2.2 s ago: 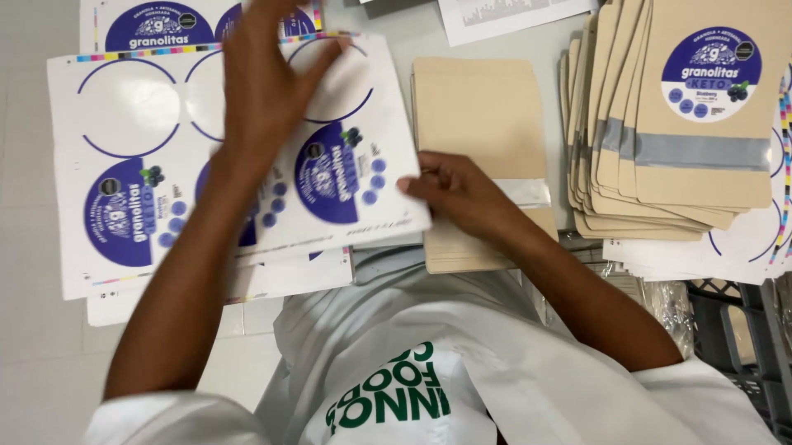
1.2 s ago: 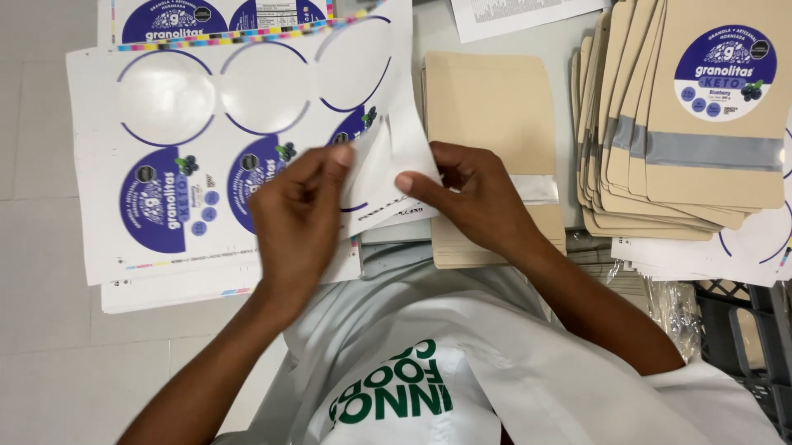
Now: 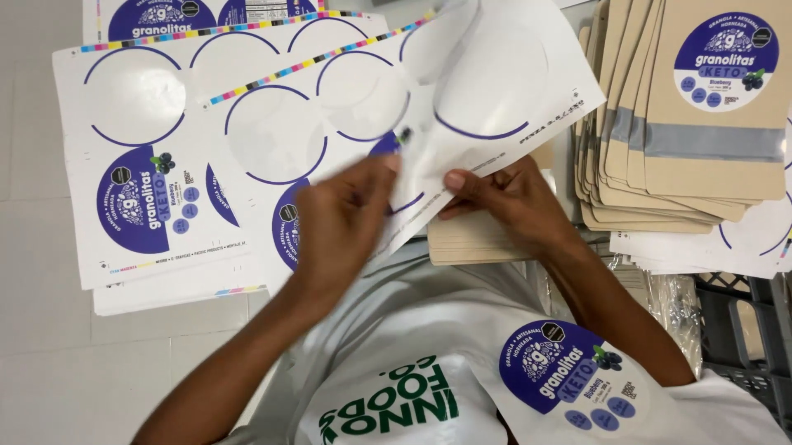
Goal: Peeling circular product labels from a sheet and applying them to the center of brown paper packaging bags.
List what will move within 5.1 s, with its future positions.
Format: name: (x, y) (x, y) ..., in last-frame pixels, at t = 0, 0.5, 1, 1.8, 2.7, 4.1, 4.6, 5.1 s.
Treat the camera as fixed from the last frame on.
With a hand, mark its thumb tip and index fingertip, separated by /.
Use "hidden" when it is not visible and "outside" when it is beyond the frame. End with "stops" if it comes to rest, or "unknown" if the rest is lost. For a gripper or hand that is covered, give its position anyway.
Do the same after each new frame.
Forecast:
white label backing sheet: (396, 117) (426, 120) (449, 104) hidden hidden hidden hidden hidden
round purple granolitas label: (398, 161) (420, 382) (419, 383) (419, 383) (419, 383) (419, 383) (427, 208) (499, 109)
round purple granolitas label: (295, 222) (373, 196) (397, 175) (378, 30) (501, 109) (640, 36) (731, 47) (731, 47)
brown paper bag: (476, 229) (476, 229) (476, 229) (476, 229) (476, 229) (633, 73) (737, 87) (737, 87)
left hand: (386, 157)/(395, 170) (343, 404)/(417, 335) (417, 208)/(415, 177) (326, 76)/(324, 54) (458, 119)/(441, 126) (451, 238)/(449, 212) (432, 160)/(436, 150) (465, 118)/(440, 131)
right hand: (453, 181)/(444, 163) (517, 138)/(505, 143) (433, 191)/(430, 197) outside (516, 132)/(532, 109) (702, 93)/(706, 102) (601, 118)/(597, 113) (514, 128)/(532, 143)

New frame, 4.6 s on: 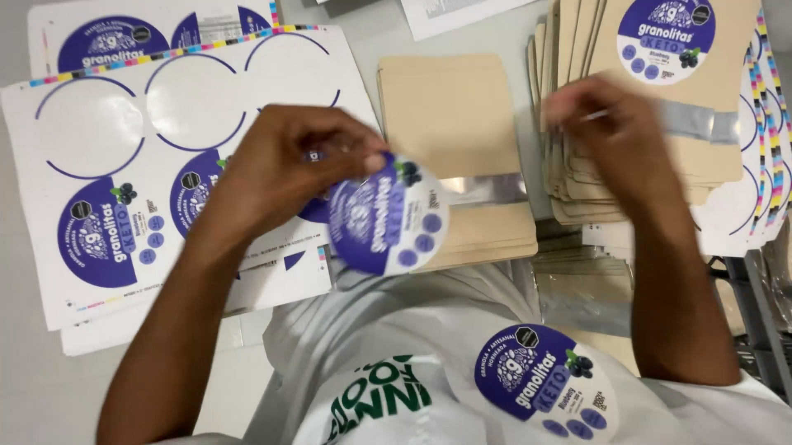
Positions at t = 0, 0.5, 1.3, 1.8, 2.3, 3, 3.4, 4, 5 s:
round purple granolitas label: (546, 383) (546, 383) (546, 383) (546, 383) (546, 383) (564, 290) (457, 124) (457, 124) (679, 43)
round purple granolitas label: (389, 215) (455, 111) (450, 127) (450, 127) (505, 78) (671, 35) stops
brown paper bag: (455, 148) (455, 148) (455, 148) (455, 148) (505, 110) (664, 76) stops
left hand: (386, 168)/(391, 157) (422, 123)/(399, 137) (413, 104)/(380, 69) (410, 90)/(389, 51) (420, 53)/(385, 20) (531, 221)/(541, 216) (473, 135)/(441, 44) (423, 141)/(411, 159) (407, 79)/(398, 51)
right hand: (552, 113)/(549, 108) (472, 129)/(491, 142) (468, 136)/(505, 114) (432, 222)/(424, 156) (582, 110)/(602, 88) (604, 96)/(587, 115) (488, 143)/(497, 148) (488, 135)/(496, 144) (448, 220)/(452, 156)

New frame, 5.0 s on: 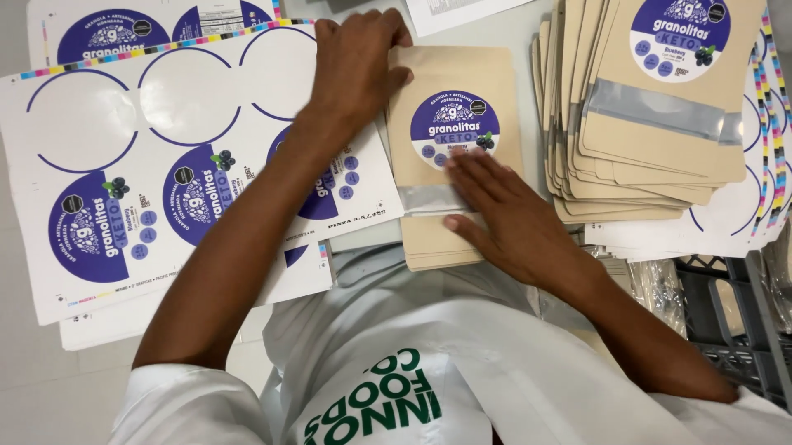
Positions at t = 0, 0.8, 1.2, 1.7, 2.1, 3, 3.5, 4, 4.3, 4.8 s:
white label backing sheet: (198, 164) (198, 164) (243, 152) (306, 122) (334, 131) (363, 107) (381, 102) (395, 81) (453, 43) (349, 35)
round purple granolitas label: (316, 171) (316, 171) (344, 158) (332, 121) (521, 364) (527, 349) stops
round purple granolitas label: (208, 195) (208, 195) (260, 196) (307, 197) (349, 161) (322, 112) (393, 386) stops
round purple granolitas label: (105, 226) (105, 226) (150, 222) (211, 202) (249, 190) (287, 199) (329, 170) (336, 137) (332, 83) (158, 41)
left hand: (409, 76)/(400, 48) (364, 215)/(364, 183) (411, 219)/(388, 164) (282, 111)/(300, 134) (503, 415)/(538, 375) (265, 108)/(272, 112) (346, 270)/(359, 217) (361, 189)/(355, 159) (326, 134)/(330, 123) (55, 15)/(71, 27)
right hand: (448, 220)/(453, 155) (688, 70)/(692, 63) (413, 180)/(388, 169) (468, 174)/(450, 162) (501, 153)/(491, 139) (436, 168)/(425, 168) (487, 123)/(466, 116) (393, 177)/(386, 164) (420, 132)/(420, 128) outside

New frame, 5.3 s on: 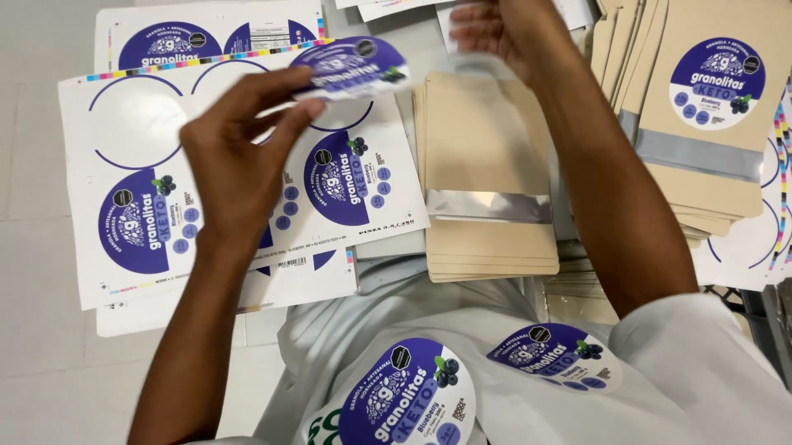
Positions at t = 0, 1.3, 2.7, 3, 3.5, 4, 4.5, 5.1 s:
round purple granolitas label: (407, 394) (407, 394) (407, 394) (391, 325) (471, 156) (497, 141) (493, 149) (493, 149)
round purple granolitas label: (350, 68) (495, 141) (724, 45) (723, 66) stops
brown paper bag: (486, 169) (486, 169) (711, 84) (711, 101) stops
left hand: (321, 102)/(306, 71) (459, 154)/(446, 155) (459, 343)/(463, 322) (405, 270)/(415, 268) (492, 161)/(495, 89) (458, 149)/(445, 153) (460, 150)/(432, 110) (455, 96)/(441, 64)
right hand: outside/(451, 17) (516, 156)/(526, 161) (754, 122)/(770, 108) (755, 113)/(785, 99) (492, 170)/(485, 160) (519, 166)/(523, 171) (515, 166)/(548, 149) (474, 230)/(476, 171)

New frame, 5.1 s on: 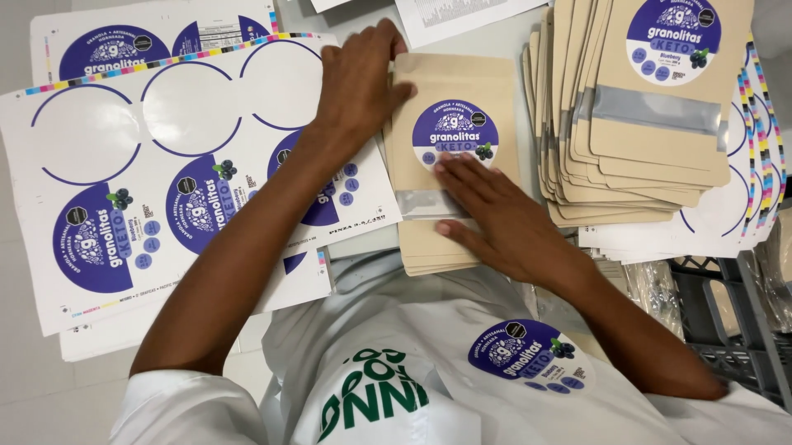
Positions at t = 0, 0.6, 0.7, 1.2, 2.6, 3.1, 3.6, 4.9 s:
white label backing sheet: (196, 177) (196, 177) (196, 177) (196, 177) (196, 177) (196, 177) (196, 177) (272, 169)
round purple granolitas label: (532, 356) (532, 356) (520, 361) (526, 367) (455, 137) (449, 145) (457, 132) (651, 53)
round purple granolitas label: (455, 138) (675, 21) (671, 35) (663, 45) (663, 45) (663, 45) (663, 45) hidden
round purple granolitas label: (314, 179) (314, 179) (314, 179) (314, 179) (314, 179) (314, 179) (314, 179) (374, 172)
round purple granolitas label: (205, 204) (205, 204) (205, 204) (205, 204) (205, 204) (205, 204) (205, 204) (273, 209)
round purple granolitas label: (109, 237) (109, 237) (109, 237) (109, 237) (109, 237) (109, 237) (109, 237) (181, 237)
brown paper bag: (458, 157) (666, 60) (662, 69) (657, 80) (657, 80) (657, 80) (657, 80) hidden
brown paper bag: hidden (451, 167) (451, 167) (451, 167) (451, 167) (451, 167) (464, 148) (639, 88)
left hand: (415, 88)/(397, 56) (547, 305)/(541, 278) (557, 348)/(552, 339) (539, 354)/(544, 340) (414, 135)/(403, 141) (407, 110)/(382, 76) (412, 67)/(398, 48) (358, 168)/(353, 197)
right hand: (441, 223)/(440, 164) (719, 92)/(738, 79) (730, 99)/(746, 83) (666, 98)/(671, 79) (476, 153)/(484, 159) (453, 157)/(467, 112) (482, 193)/(512, 140) (434, 196)/(415, 181)

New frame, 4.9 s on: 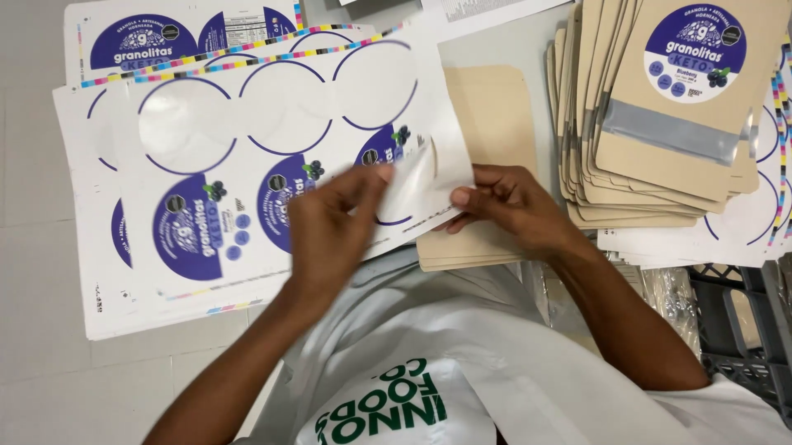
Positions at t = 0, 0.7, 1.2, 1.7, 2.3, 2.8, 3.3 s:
white label backing sheet: (295, 161) (369, 124) (372, 121) (394, 95) (380, 95) (387, 53) hidden
round purple granolitas label: (398, 167) (555, 373) stops
round purple granolitas label: (295, 200) (378, 153) (377, 154) (283, 166) (394, 384) stops
round purple granolitas label: (204, 225) (289, 189) (286, 193) (334, 183) (324, 166) (317, 80) (288, 45)
left hand: (382, 162)/(375, 191) (420, 204)/(401, 163) (398, 175)/(399, 166) (266, 235)/(272, 214) (372, 195)/(353, 166) (272, 99)/(282, 90) (237, 59)/(247, 61)
right hand: (456, 193)/(436, 178) (473, 163)/(460, 163) (424, 180)/(413, 178) (475, 162)/(465, 168) (383, 187)/(374, 178) (440, 97)/(440, 124) outside

